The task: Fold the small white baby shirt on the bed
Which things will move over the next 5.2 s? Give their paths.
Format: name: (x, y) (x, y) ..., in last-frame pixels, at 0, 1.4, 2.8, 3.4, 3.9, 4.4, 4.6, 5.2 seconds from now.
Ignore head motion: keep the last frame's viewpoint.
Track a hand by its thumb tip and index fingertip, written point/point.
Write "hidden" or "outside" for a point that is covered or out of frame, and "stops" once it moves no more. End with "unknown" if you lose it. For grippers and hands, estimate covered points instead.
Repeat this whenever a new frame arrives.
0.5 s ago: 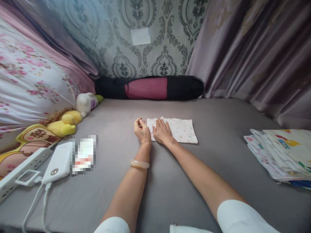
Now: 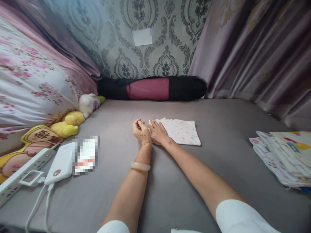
left hand: (139, 122)/(141, 120) (161, 129)/(162, 125) (164, 130)/(165, 127) (163, 126)/(160, 127) (156, 123)/(157, 122) (156, 124)/(156, 123) (156, 124)/(156, 122) (156, 119)/(157, 114)

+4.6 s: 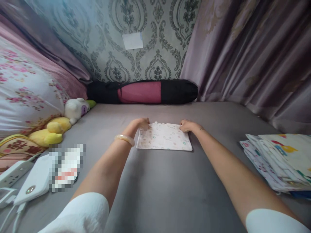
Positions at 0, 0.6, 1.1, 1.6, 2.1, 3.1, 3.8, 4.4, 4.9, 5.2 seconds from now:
small white patterned baby shirt: (164, 137) (164, 133) (167, 120) (167, 138) (167, 151) stops
left hand: (147, 129)/(148, 126) (147, 124)/(148, 118) (145, 114)/(145, 115) (141, 137)/(148, 135) (140, 159)/(147, 160) (165, 147)/(163, 138) (165, 145)/(164, 137) (162, 145)/(158, 137) (156, 144)/(150, 136) (156, 144)/(151, 137)
right hand: (182, 130)/(179, 128) (184, 123)/(181, 120) (192, 114)/(188, 112) (196, 137)/(191, 138) (197, 162)/(190, 161) (167, 150)/(165, 138) (168, 147)/(165, 137) (170, 146)/(170, 137) (174, 145)/(176, 136) (174, 146)/(175, 136)

